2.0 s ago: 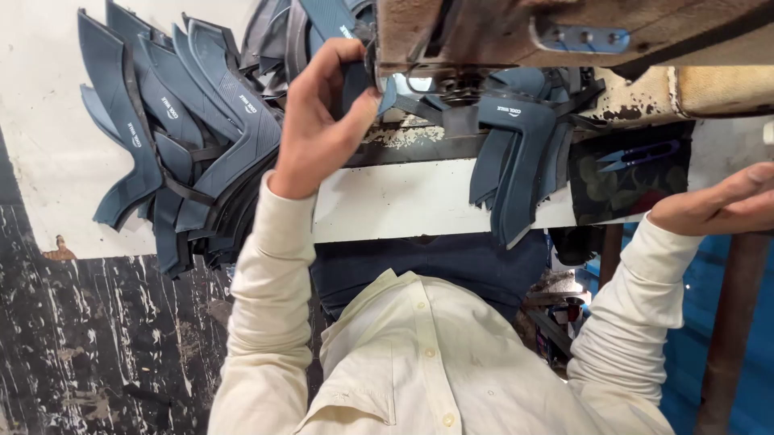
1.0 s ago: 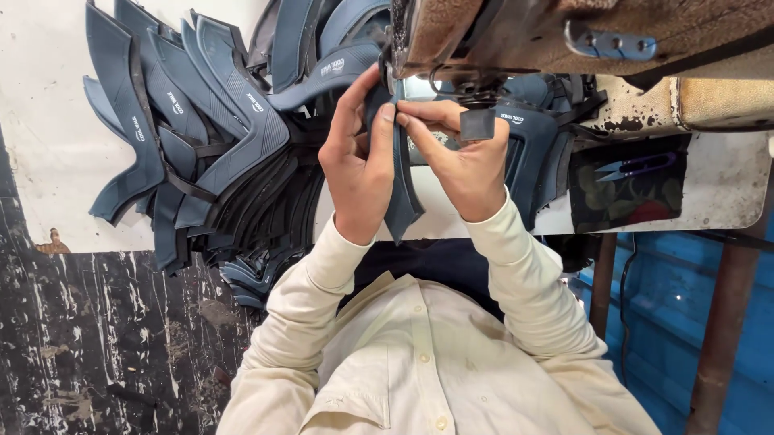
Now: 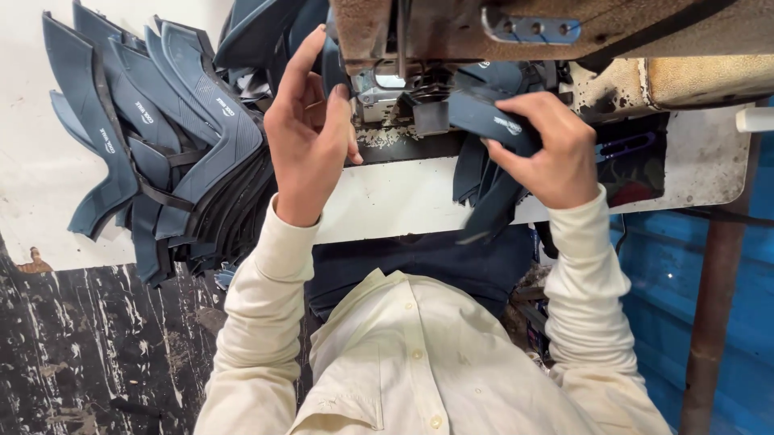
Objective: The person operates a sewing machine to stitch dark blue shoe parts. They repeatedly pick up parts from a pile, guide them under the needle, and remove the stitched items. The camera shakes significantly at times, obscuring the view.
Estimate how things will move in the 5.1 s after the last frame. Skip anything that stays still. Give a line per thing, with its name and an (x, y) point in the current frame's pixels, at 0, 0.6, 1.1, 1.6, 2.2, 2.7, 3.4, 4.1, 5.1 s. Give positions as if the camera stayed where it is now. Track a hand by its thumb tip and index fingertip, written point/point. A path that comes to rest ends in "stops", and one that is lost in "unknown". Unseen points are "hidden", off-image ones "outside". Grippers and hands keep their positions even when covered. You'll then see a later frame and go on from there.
dark blue V-shaped shoe strap: (508, 139) (401, 216) (380, 187) (357, 137) (348, 59) (342, 64) (340, 72) (350, 94) (350, 78)
left hand: (345, 90)/(325, 31) (370, 154)/(341, 109) (374, 161)/(328, 102) (352, 143)/(329, 85) (345, 67)/(321, 9) (358, 82)/(354, 54) (360, 96)/(352, 63) (363, 110)/(353, 77) (359, 130)/(330, 71)
right hand: (493, 140)/(505, 105) (388, 142)/(389, 110) (383, 117)/(377, 101) (384, 116)/(380, 99) (388, 109)/(383, 95) (620, 114)/(618, 101) (731, 152)/(763, 134) (407, 129)/(403, 110) (454, 125)/(470, 98)

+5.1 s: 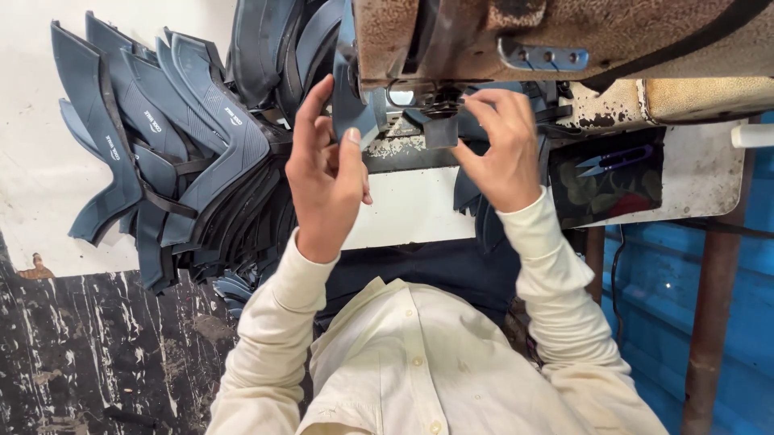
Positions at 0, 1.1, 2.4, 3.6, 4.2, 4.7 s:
dark blue V-shaped shoe strap: (347, 85) (342, 52) hidden hidden hidden hidden
dark blue V-shaped shoe strap: (502, 127) (409, 205) (346, 77) (341, 89) (351, 109) (353, 93)
left hand: (356, 136)/(327, 77) (369, 142)/(345, 97) (347, 83)/(327, 32) (359, 110)/(351, 77) (359, 115)/(352, 94) (364, 134)/(333, 94)
right hand: (450, 131)/(466, 106) (386, 132)/(382, 115) (385, 123)/(381, 108) (729, 176)/(756, 158) (466, 162)/(463, 151) (384, 127)/(380, 109)

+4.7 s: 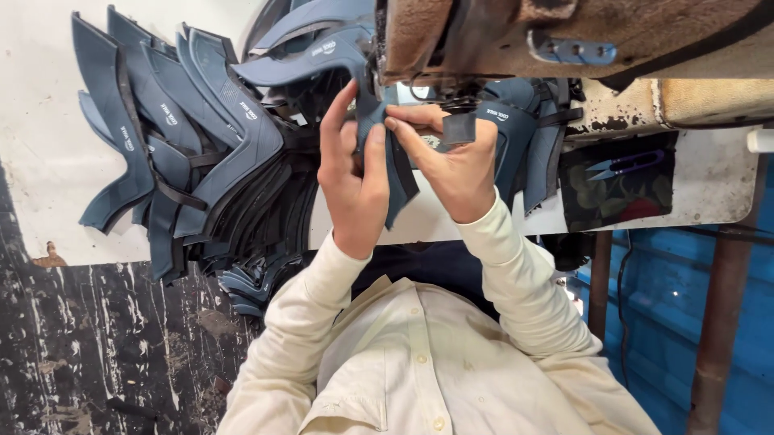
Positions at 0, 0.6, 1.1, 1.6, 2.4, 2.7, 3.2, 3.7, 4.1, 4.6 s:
dark blue V-shaped shoe strap: (369, 91) (374, 91) (340, 66) (314, 71) (314, 71) (314, 71) (314, 71) hidden hidden hidden
dark blue V-shaped shoe strap: (518, 126) (518, 126) (518, 126) (468, 149) (473, 171) (464, 213) (209, 234) (224, 188) (215, 153) (244, 90)
left hand: (377, 131)/(349, 91) (373, 137)/(353, 86) (322, 67)/(332, 51) (321, 102)/(311, 76) (309, 167)/(297, 142) (314, 168)/(301, 146) (326, 165)/(296, 120) (318, 126)/(291, 85) (316, 168)/(285, 115) (310, 94)/(287, 45)
right hand: (397, 124)/(394, 107) (403, 130)/(399, 112) (463, 132)/(474, 103) (473, 130)/(458, 103) (462, 136)/(475, 91) (468, 151)/(503, 138) (359, 150)/(361, 115) (339, 121)/(334, 105) (342, 120)/(336, 103) (345, 112)/(339, 98)

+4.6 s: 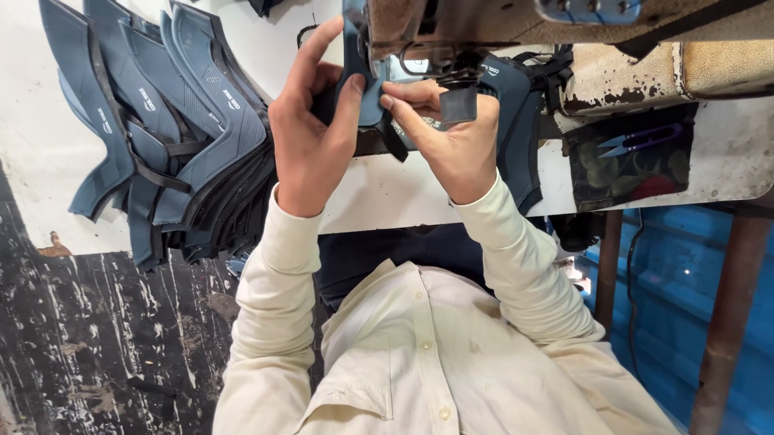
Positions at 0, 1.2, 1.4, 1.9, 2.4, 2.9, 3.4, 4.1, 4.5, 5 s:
dark blue V-shaped shoe strap: (360, 91) (342, 60) (345, 67) (338, 58) (359, 88) (372, 82) (350, 56) (353, 54) hidden hidden
dark blue V-shaped shoe strap: (513, 91) (513, 91) (513, 91) (513, 91) (513, 91) (513, 91) (513, 96) (406, 219) (407, 186) (375, 155)
left hand: (357, 81)/(335, 27) (356, 68)/(355, 55) (364, 83)/(362, 52) (369, 71)/(366, 59) (365, 88)/(354, 59) (385, 161)/(346, 111) (352, 85)/(338, 27) (380, 146)/(350, 97) (384, 124)/(351, 76) (367, 170)/(345, 115)
right hand: (394, 100)/(388, 85) (765, 159)/(761, 157) (760, 163)/(773, 143) (600, 170)/(622, 123) (387, 102)/(385, 82) (401, 101)/(398, 86) (489, 96)/(507, 65) (407, 147)/(409, 105) (400, 112)/(394, 94) (397, 111)/(391, 91)

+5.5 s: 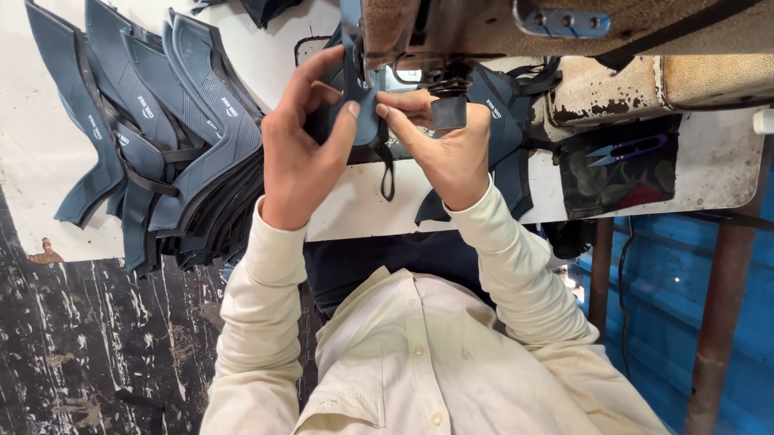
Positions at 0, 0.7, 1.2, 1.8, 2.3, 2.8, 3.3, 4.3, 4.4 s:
dark blue V-shaped shoe strap: (360, 106) (348, 67) (334, 55) (340, 68) (358, 88) (357, 72) (355, 82) (356, 7) (348, 8)
left hand: (349, 109)/(336, 54) (361, 85)/(361, 58) (346, 65)/(344, 39) (350, 87)/(348, 61) (369, 96)/(363, 73) (371, 123)/(337, 76) (358, 139)/(335, 91) outside outside
right hand: (386, 111)/(383, 96) (444, 108)/(441, 93) unknown

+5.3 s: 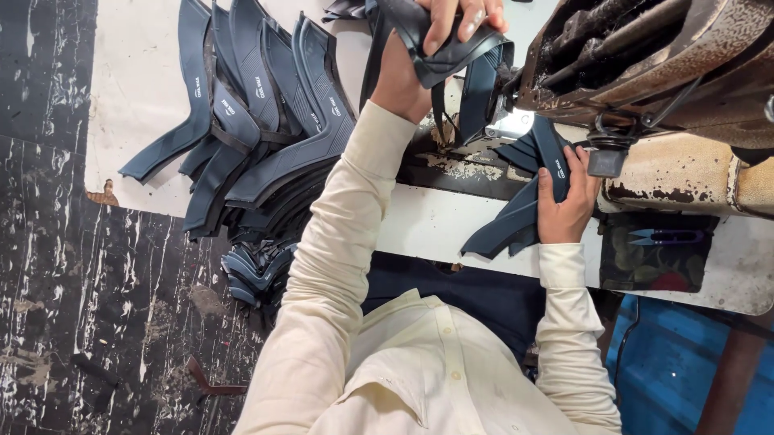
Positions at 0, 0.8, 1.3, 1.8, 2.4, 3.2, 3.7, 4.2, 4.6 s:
dark blue V-shaped shoe strap: (474, 66) (477, 64) (456, 63) hidden hidden hidden hidden hidden hidden
dark blue V-shaped shoe strap: (554, 184) (554, 184) (554, 184) (581, 198) (477, 211) (488, 243) (464, 209) (464, 170) (471, 124)
left hand: (440, 3)/(430, 52) (453, 44)/(458, 33) (444, 26)/outside (469, 198)/(478, 179) (465, 196)/(457, 163) (472, 180)/(468, 143) (460, 220)/(454, 165) (462, 163)/(473, 114) (474, 122)/(485, 78)
right hand: (542, 169)/(567, 150) (544, 170)/(570, 151) (556, 167)/(582, 146) (573, 192)/(592, 181) (493, 241)/(506, 219) (497, 177)/(497, 160) (492, 171)/(494, 155) (493, 167)/(494, 154) (497, 165)/(497, 153)

